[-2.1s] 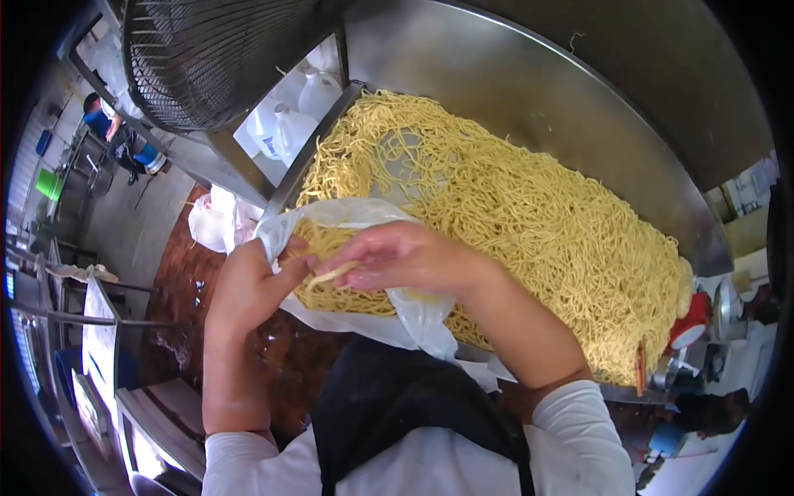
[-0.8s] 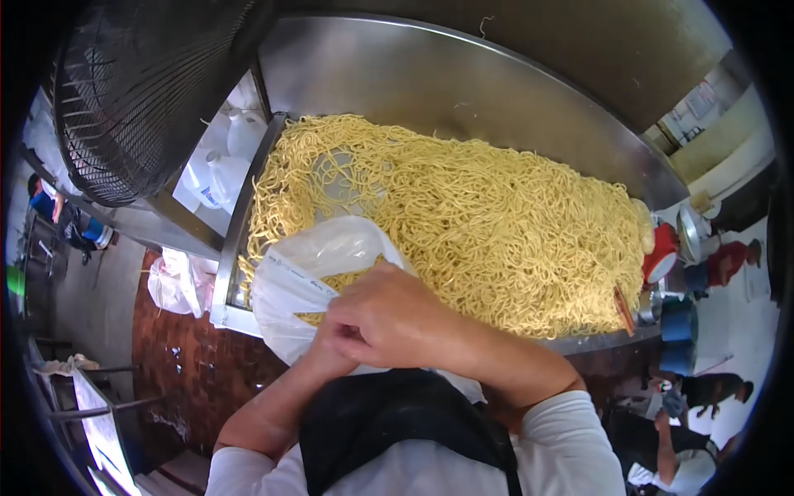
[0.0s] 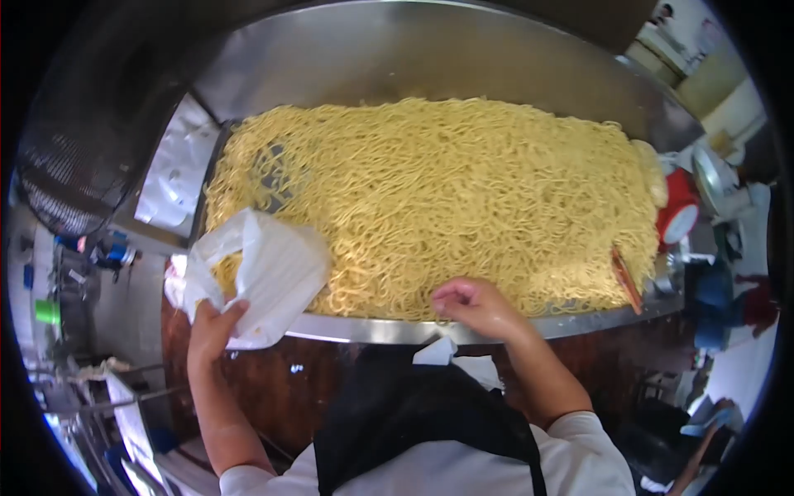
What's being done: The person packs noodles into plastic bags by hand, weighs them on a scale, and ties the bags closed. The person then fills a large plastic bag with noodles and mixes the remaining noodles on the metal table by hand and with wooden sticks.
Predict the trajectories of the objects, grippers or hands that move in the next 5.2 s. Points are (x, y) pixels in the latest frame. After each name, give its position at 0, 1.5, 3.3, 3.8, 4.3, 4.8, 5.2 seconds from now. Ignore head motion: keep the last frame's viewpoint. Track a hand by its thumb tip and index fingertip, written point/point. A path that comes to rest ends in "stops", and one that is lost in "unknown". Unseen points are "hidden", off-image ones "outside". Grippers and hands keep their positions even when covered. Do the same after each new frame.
large white plastic bag of noodles: (258, 275) (476, 233) hidden (726, 173) stops
pair of long wooden sticks: (627, 279) (627, 279) (627, 279) (625, 277) (619, 267) (622, 273) (665, 270)
pile of loose yellow noodles: (440, 205) (440, 205) (440, 205) (440, 205) (450, 210) (445, 220) (444, 217)
left hand: (240, 303)/(231, 295) (186, 120)/(231, 105) unknown
right hand: (435, 305)/(434, 299) (574, 287)/(563, 280) unknown

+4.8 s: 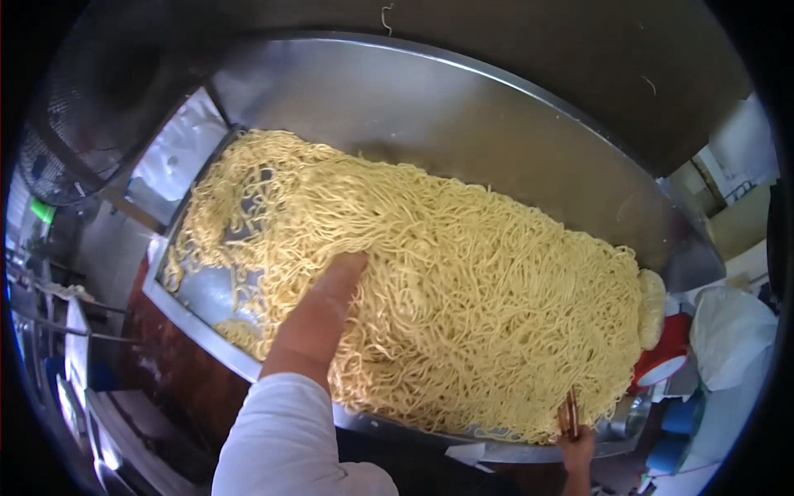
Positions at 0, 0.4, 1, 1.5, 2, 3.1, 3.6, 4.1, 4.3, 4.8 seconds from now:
pair of long wooden sticks: (572, 415) (612, 435) (536, 389) (370, 280) (469, 380) (484, 413) (492, 414) (478, 404) (476, 399) (489, 412)
pile of loose yellow noodles: (428, 285) (429, 282) (402, 279) (397, 261) (402, 263) (426, 264) (451, 269) (413, 265) (418, 263) (422, 270)
left hand: (364, 253)/(357, 261) (326, 244)/(319, 245) (375, 288)/(364, 269) (293, 203)/(287, 202) (331, 299)/(319, 282) (314, 308)/(313, 289) (206, 171)/(211, 136) (323, 331)/(304, 294) (303, 256)/(313, 250) (226, 205)/(236, 195)
right hand: (565, 437)/(573, 429) (627, 491)/(629, 478) (604, 450)/(605, 426) (437, 331)/(429, 303) (547, 454)/(548, 419) (544, 482)/(548, 444) (539, 479)/(544, 438) (530, 473)/(533, 432) (529, 470)/(531, 429) (546, 483)/(551, 444)

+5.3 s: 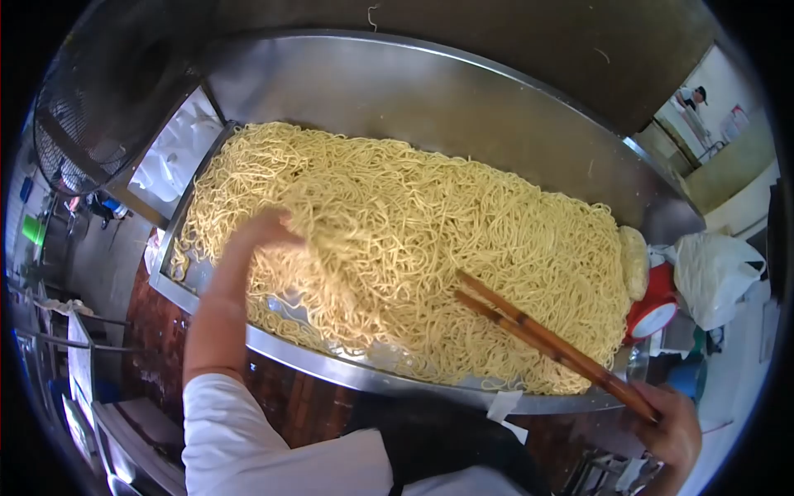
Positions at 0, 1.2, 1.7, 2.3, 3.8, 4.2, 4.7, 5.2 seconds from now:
pair of long wooden sticks: (558, 350) (496, 292) (632, 325) (494, 233) (482, 330) (502, 334) (513, 355) (513, 355)
pile of loose yellow noodles: (409, 254) (393, 247) (429, 250) (413, 250) (427, 253) (427, 253) (427, 253) (561, 290)
left hand: (299, 240)/(284, 209) (236, 214)/(228, 203) (460, 201)/(445, 181) (283, 190)/(272, 178) (367, 328)/(353, 277) (387, 326)/(362, 279) (521, 330)/(504, 291) (595, 289)/(582, 261)
right hand: (636, 426)/(635, 381) (558, 347)/(542, 311) (679, 423)/(685, 377) (532, 260)/(515, 232) (502, 382)/(501, 362) (528, 368)/(529, 349) (606, 339)/(617, 330) (596, 367)/(599, 359)

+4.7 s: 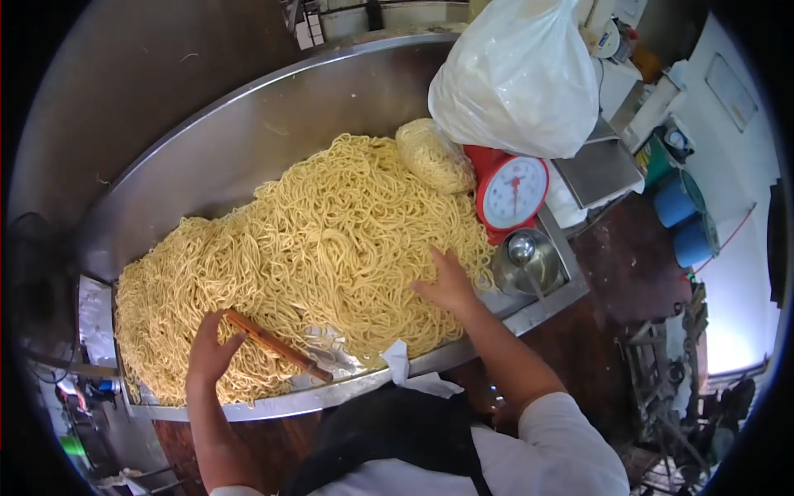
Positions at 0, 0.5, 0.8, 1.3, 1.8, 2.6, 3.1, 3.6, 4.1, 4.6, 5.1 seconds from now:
pile of loose yellow noodles: (310, 267) (300, 263) (300, 269) (321, 255) (300, 265) (295, 278) (290, 294) stops
small bunch of noodle strands: hidden hidden hidden hidden hidden hidden (381, 251) (315, 183) (295, 241) (326, 221) (354, 244)
left hand: (240, 332)/(217, 308) (353, 231)/(335, 211) (345, 262)/(331, 246) (294, 209)/(277, 199) (315, 268)/(306, 246) (307, 287)/(289, 257) (361, 289)/(343, 235) (284, 113)/(318, 161) (219, 159)/(229, 186) (309, 149)/(325, 160) (371, 249)/(368, 242)
right hand: (422, 269)/(433, 248) (418, 311)/(428, 296) (407, 300)/(411, 282) (420, 315)/(420, 300) (398, 217)/(399, 193) (432, 244)/(444, 219) (385, 245)/(402, 246) (334, 248)/(333, 224) (386, 265)/(391, 256) (360, 275)/(362, 271) (346, 244)/(350, 237)

